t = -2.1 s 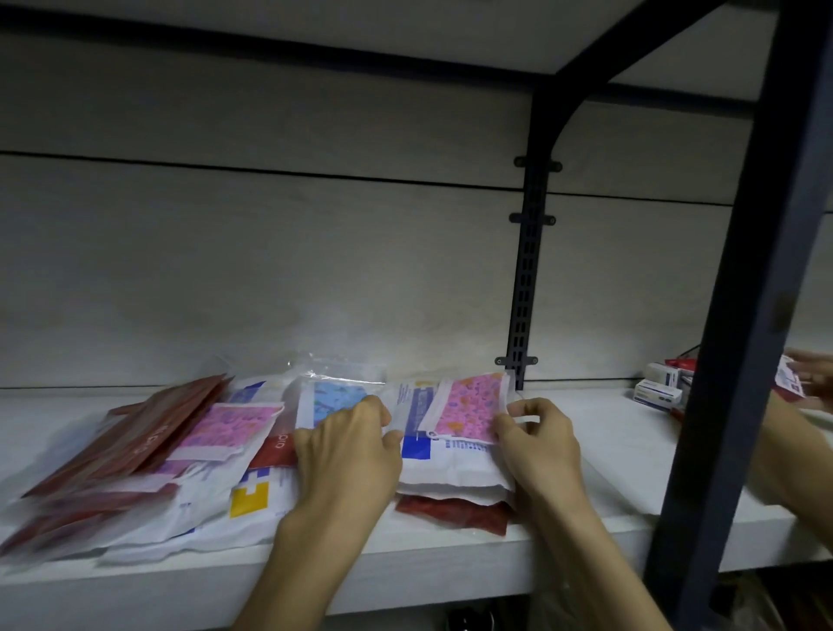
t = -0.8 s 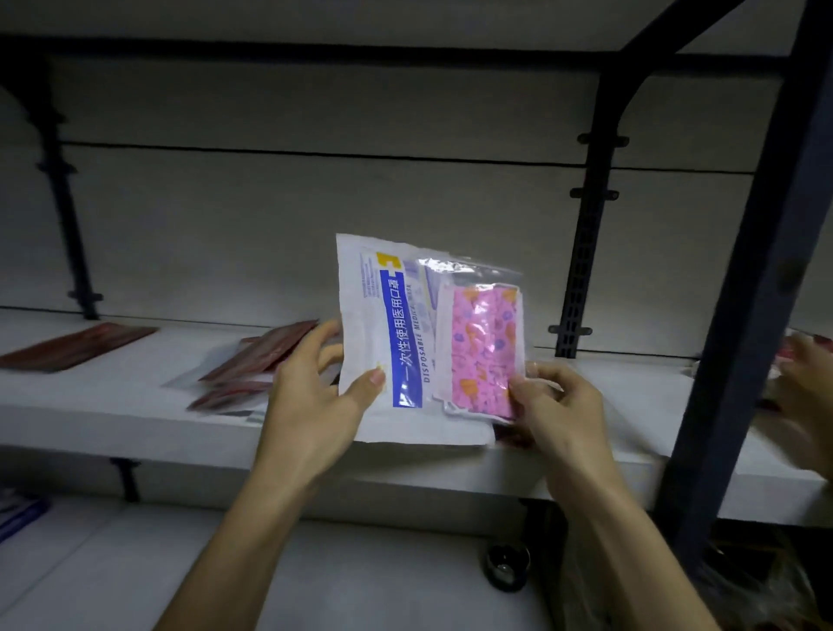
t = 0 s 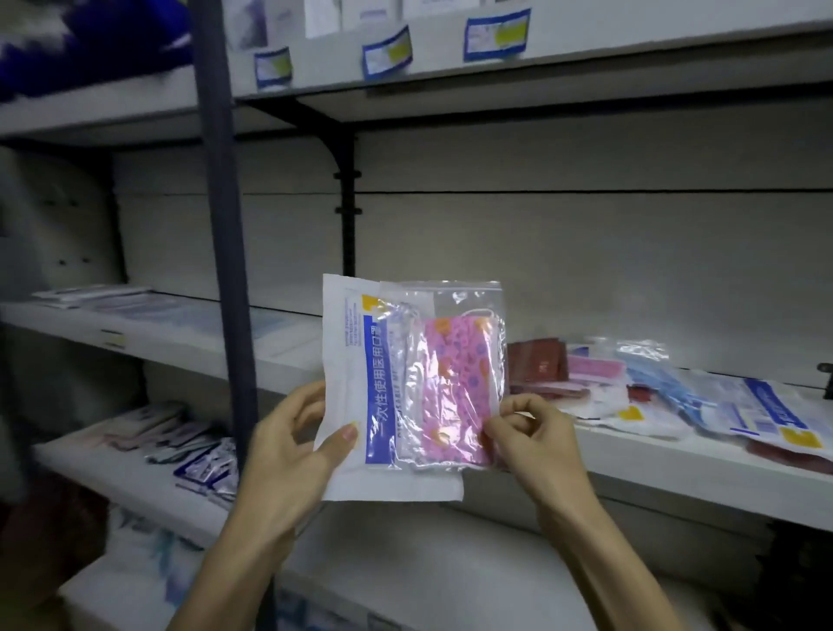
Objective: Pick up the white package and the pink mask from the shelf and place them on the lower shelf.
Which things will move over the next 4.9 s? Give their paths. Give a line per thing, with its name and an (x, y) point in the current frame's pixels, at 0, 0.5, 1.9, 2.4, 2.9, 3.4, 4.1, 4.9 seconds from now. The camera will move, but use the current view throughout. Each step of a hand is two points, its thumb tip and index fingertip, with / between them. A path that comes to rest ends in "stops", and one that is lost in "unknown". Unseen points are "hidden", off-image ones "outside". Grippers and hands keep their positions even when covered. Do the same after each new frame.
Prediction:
white medical mask package: (377, 388) (62, 390) outside outside (48, 268) (86, 284) (82, 285) (68, 281)
pink patterned mask in clear bag: (456, 386) (205, 374) (64, 300) (84, 281) (113, 277) (115, 274) (123, 269) (134, 302)
left hand: (356, 429)/(348, 386) (31, 440)/(19, 395) outside outside (25, 266)/(26, 257) (62, 272)/(68, 264) (59, 271)/(67, 264) (58, 277)/(67, 269)
right hand: (490, 428)/(493, 419) (226, 403)/(222, 393) (48, 285)/(45, 283) (75, 277)/(73, 274) (106, 270)/(105, 268) (110, 268)/(106, 265) (120, 266)/(112, 265) (99, 291)/(120, 287)

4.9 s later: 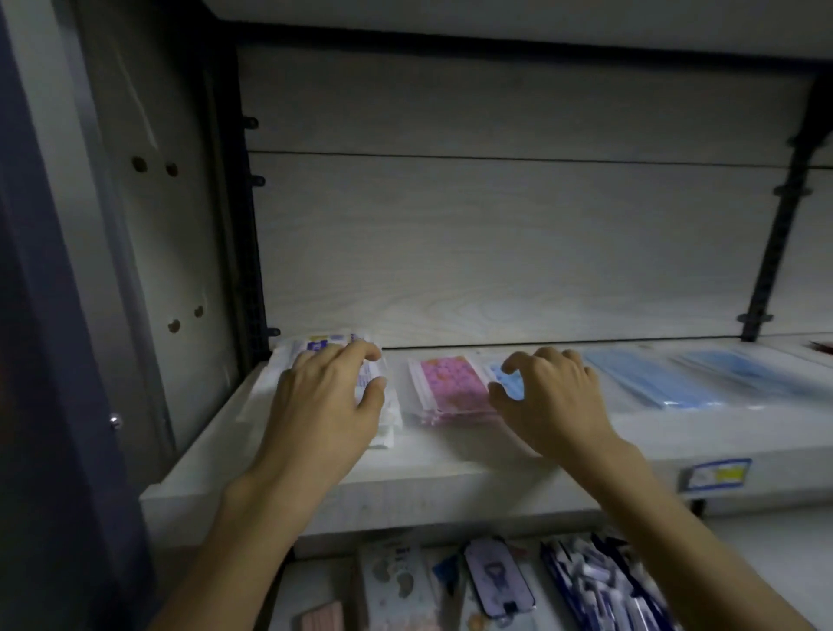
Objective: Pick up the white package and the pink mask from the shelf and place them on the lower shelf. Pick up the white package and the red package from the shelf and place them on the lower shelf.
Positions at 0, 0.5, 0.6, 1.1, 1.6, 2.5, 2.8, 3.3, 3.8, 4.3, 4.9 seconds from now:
left hand: (378, 373)/(377, 346) (564, 447)/(552, 423) (620, 460)/(603, 434) outside outside outside outside outside outside outside outside
right hand: (488, 381)/(502, 360) (648, 427)/(653, 391) (706, 444)/(706, 405) outside outside outside outside outside outside outside outside

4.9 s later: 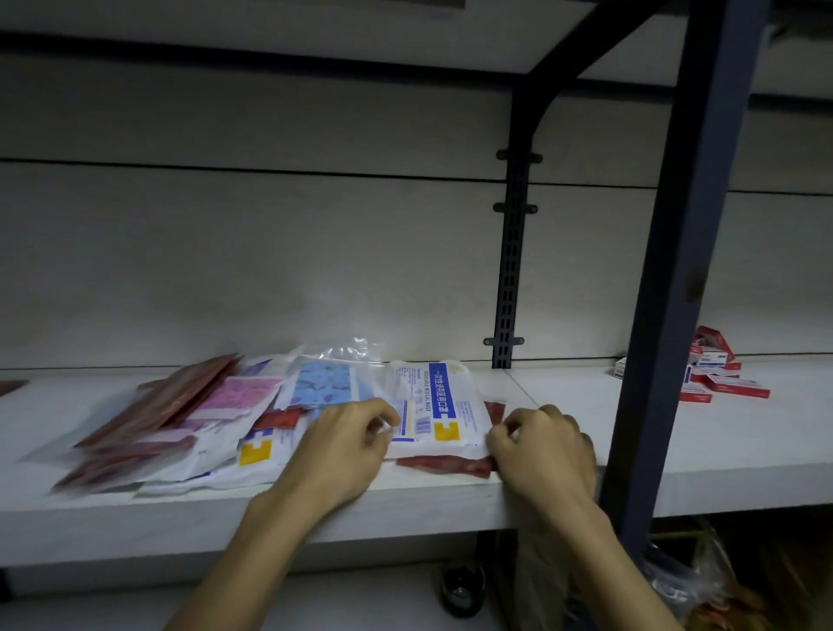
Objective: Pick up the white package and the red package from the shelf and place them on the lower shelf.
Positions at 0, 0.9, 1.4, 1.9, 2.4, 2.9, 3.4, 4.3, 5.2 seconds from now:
white medical mask package: (435, 406) (431, 391) (356, 340) (337, 344) (225, 373) outside outside outside outside
red dipro package: (453, 462) (453, 462) (427, 428) (452, 406) (391, 373) outside outside outside outside
left hand: (391, 425)/(402, 417) (402, 406)/(398, 376) (322, 359)/(316, 324) (295, 376)/(289, 337) (167, 443)/(131, 392) outside unknown
right hand: (500, 418)/(505, 427) (504, 414)/(513, 432) (438, 422)/(480, 409) (475, 378)/(480, 370) (421, 338)/(428, 329) (7, 456)/(21, 440) outside outside outside

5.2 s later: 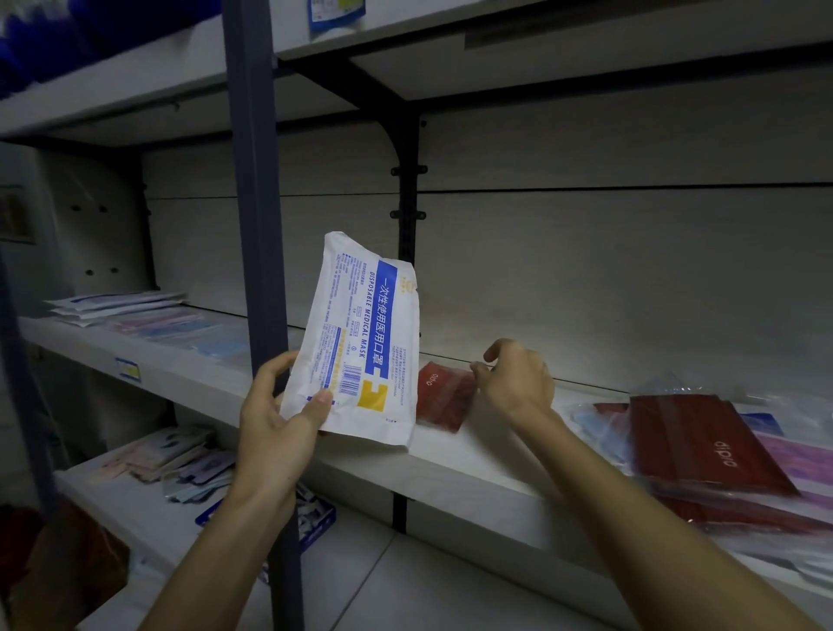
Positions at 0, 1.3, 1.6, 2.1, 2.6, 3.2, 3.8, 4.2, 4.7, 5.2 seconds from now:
white medical mask package: (357, 338) outside outside outside outside outside (52, 268) (74, 279) (78, 283) (50, 280)
left hand: (330, 390)/(308, 352) outside outside outside outside outside (49, 277)/(51, 265) (77, 284)/(82, 276) (78, 288)/(84, 287) (67, 279)/(77, 267)
right hand: (477, 358)/(489, 356) (72, 445)/(114, 419) (74, 393)/(109, 375) (100, 347)/(116, 336) (79, 321)/(96, 316) (92, 292)/(105, 290) (130, 284)/(138, 281) (132, 286)/(138, 284) (131, 292)/(137, 288) (109, 297)/(119, 294)

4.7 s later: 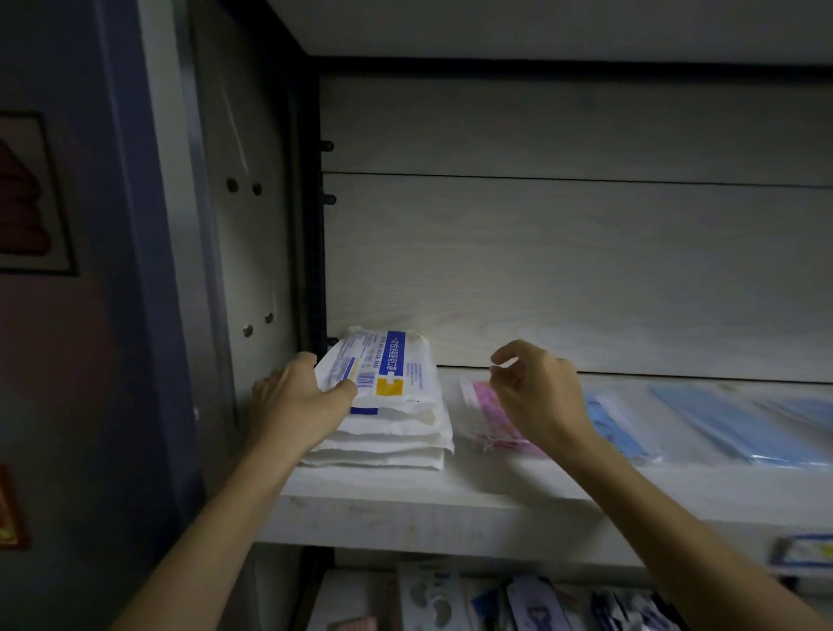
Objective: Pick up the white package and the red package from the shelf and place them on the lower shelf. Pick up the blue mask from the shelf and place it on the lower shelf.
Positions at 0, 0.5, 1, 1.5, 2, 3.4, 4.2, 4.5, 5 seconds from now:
left hand: (350, 378)/(329, 372) (392, 365)/(375, 330) (660, 447)/(650, 400) outside outside outside outside outside outside
right hand: (501, 369)/(491, 358) (507, 390)/(504, 379) (726, 450)/(726, 426) outside outside outside outside outside outside

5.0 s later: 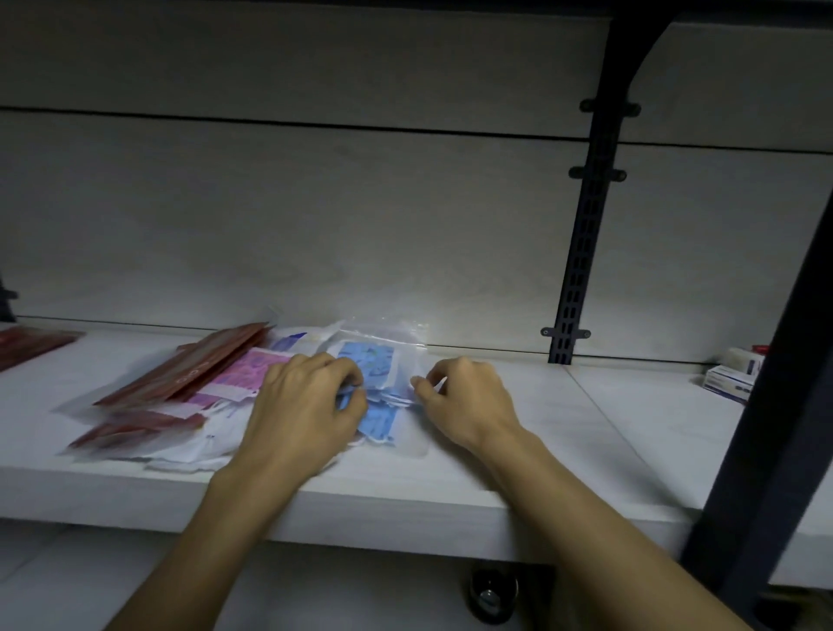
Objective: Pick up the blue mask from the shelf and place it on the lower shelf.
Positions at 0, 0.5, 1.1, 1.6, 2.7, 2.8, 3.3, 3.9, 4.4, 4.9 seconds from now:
blue patterned mask in clear bag: (366, 364) (369, 362) (388, 389) (398, 393) (321, 326) (280, 331) outside outside hidden outside
blue patterned mask in clear bag: (391, 397) (389, 389) (437, 396) (457, 401) (465, 357) (434, 374) outside outside outside outside
left hand: (359, 394)/(356, 389) (345, 370)/(350, 373) (388, 382)/(370, 406) (360, 372)/(356, 361) (286, 321)/(244, 343) (232, 331)/(187, 360) outside unknown
right hand: (415, 372)/(427, 385) (402, 386)/(430, 391) (483, 393)/(494, 397) (485, 411)/(499, 393) (492, 329)/(502, 315) (471, 341)/(468, 335) (94, 392)/(53, 364) outside outside outside

